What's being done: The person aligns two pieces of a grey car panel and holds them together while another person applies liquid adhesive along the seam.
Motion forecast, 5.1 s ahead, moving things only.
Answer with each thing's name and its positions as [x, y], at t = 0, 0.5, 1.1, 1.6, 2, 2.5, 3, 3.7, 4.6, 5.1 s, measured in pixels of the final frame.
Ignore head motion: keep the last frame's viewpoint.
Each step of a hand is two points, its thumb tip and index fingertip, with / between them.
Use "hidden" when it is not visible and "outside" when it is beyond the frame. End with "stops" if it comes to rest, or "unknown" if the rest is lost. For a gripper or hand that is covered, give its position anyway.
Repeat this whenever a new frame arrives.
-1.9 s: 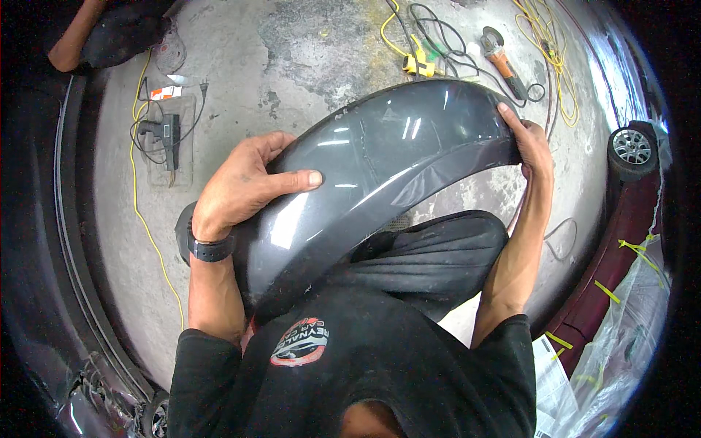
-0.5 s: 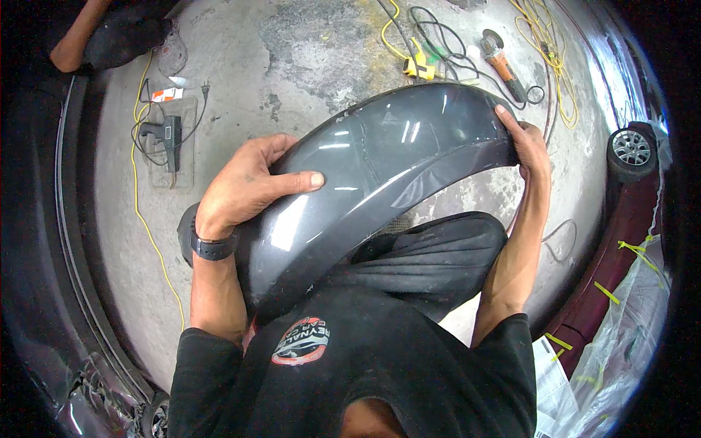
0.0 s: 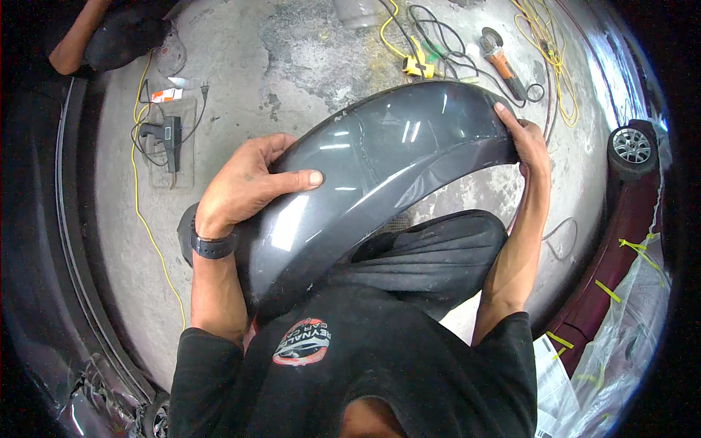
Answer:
left hand: [318, 180]/[310, 156] [318, 181]/[310, 155] [320, 180]/[312, 155] [319, 178]/[312, 156] [312, 169]/[314, 154] stops

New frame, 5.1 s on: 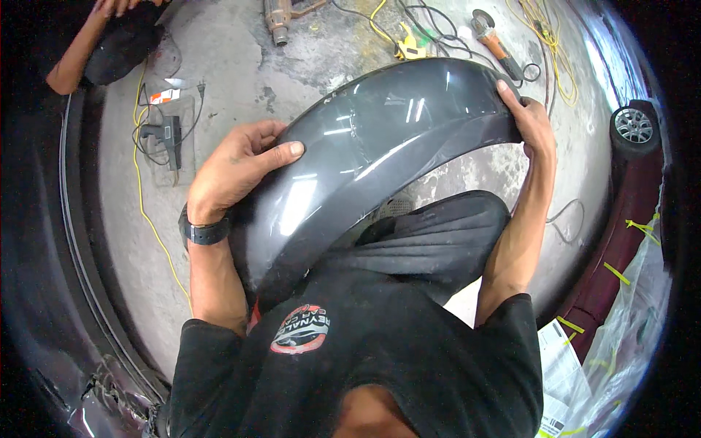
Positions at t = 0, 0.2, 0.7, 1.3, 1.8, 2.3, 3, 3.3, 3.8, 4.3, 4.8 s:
curved grey car panel: [364, 145] [363, 149] [362, 152] [364, 152] [361, 150] [362, 150] [374, 134] [383, 128] [383, 123] [384, 123] [364, 152]
left hand: [303, 146]/[302, 137] [302, 148]/[300, 139] [305, 146]/[305, 143] [305, 146]/[304, 144] [305, 147]/[305, 144] [303, 148]/[303, 143] [296, 147]/[295, 142] [294, 153]/[293, 149] [295, 149]/[296, 142] stops
right hand: [498, 82]/[505, 108] [494, 86]/[506, 112] [495, 86]/[503, 110] [497, 85]/[508, 112] [495, 84]/[504, 109] [494, 84]/[503, 108] [490, 86]/[506, 111] [483, 89]/[496, 115] [481, 85]/[496, 114] [484, 87]/[498, 115] [491, 87]/[505, 110]

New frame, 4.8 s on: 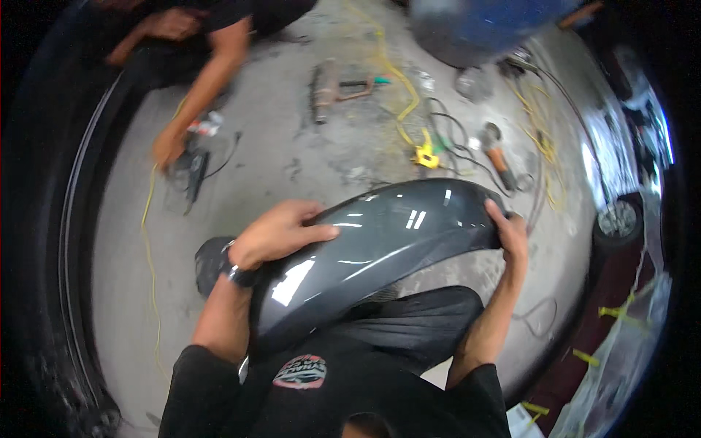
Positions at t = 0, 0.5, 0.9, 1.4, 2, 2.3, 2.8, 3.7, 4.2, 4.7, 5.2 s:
left hand: [335, 229]/[323, 224] [338, 230]/[328, 223] [346, 231]/[335, 223] [338, 233]/[332, 226] [336, 232]/[331, 227] [334, 232]/[328, 228] [332, 230]/[329, 223] [333, 233]/[329, 224] [335, 233]/[329, 225] [333, 234]/[327, 224] [336, 252]/[326, 226]

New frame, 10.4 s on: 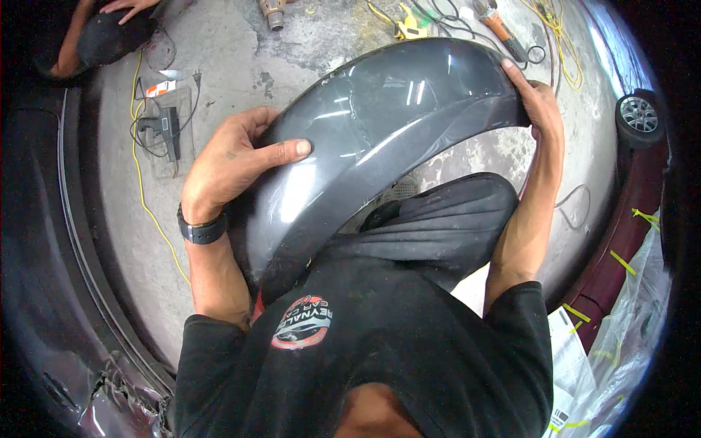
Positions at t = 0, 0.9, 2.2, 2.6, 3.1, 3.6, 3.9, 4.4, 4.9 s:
curved grey car panel: [365, 126] [363, 127] [359, 131] [345, 138] [316, 138] [235, 128] [208, 117] [265, 111] [297, 100]
left hand: [306, 148]/[295, 125] [305, 149]/[295, 128] [271, 157]/[252, 127] [187, 267]/[193, 267] [224, 318]/[228, 329] [175, 316]/[182, 324] [151, 309]/[158, 317] [177, 316]/[179, 327] [191, 284]/[191, 282]
right hand: [504, 64]/[510, 91] [504, 62]/[510, 90] [515, 62]/[511, 88] [516, 69]/[514, 92] [487, 55]/[489, 76] [420, 30]/[420, 45] [405, 21]/[404, 34] [451, 44]/[445, 61] [459, 50]/[460, 73]

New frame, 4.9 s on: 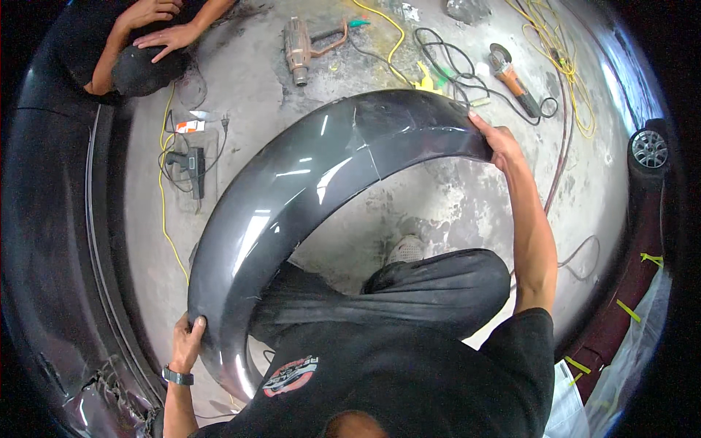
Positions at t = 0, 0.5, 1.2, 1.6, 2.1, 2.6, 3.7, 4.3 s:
curved grey car panel: [312, 164] [325, 163] [335, 170] [359, 172] [359, 179] [371, 194] [369, 186] [373, 195]
left hand: [202, 316]/[202, 313] [277, 131]/[268, 147] [320, 145]/[296, 162] [343, 157]/[319, 174] [336, 156]/[314, 166] [339, 161]/[316, 165] [342, 166]/[318, 169] [344, 176]/[320, 169]
right hand: [470, 112]/[472, 133] [475, 111]/[473, 131] [486, 122]/[484, 143] [487, 140]/[488, 155] [493, 136]/[486, 158] [497, 142]/[491, 165] [501, 143]/[494, 164] [513, 148]/[501, 163]

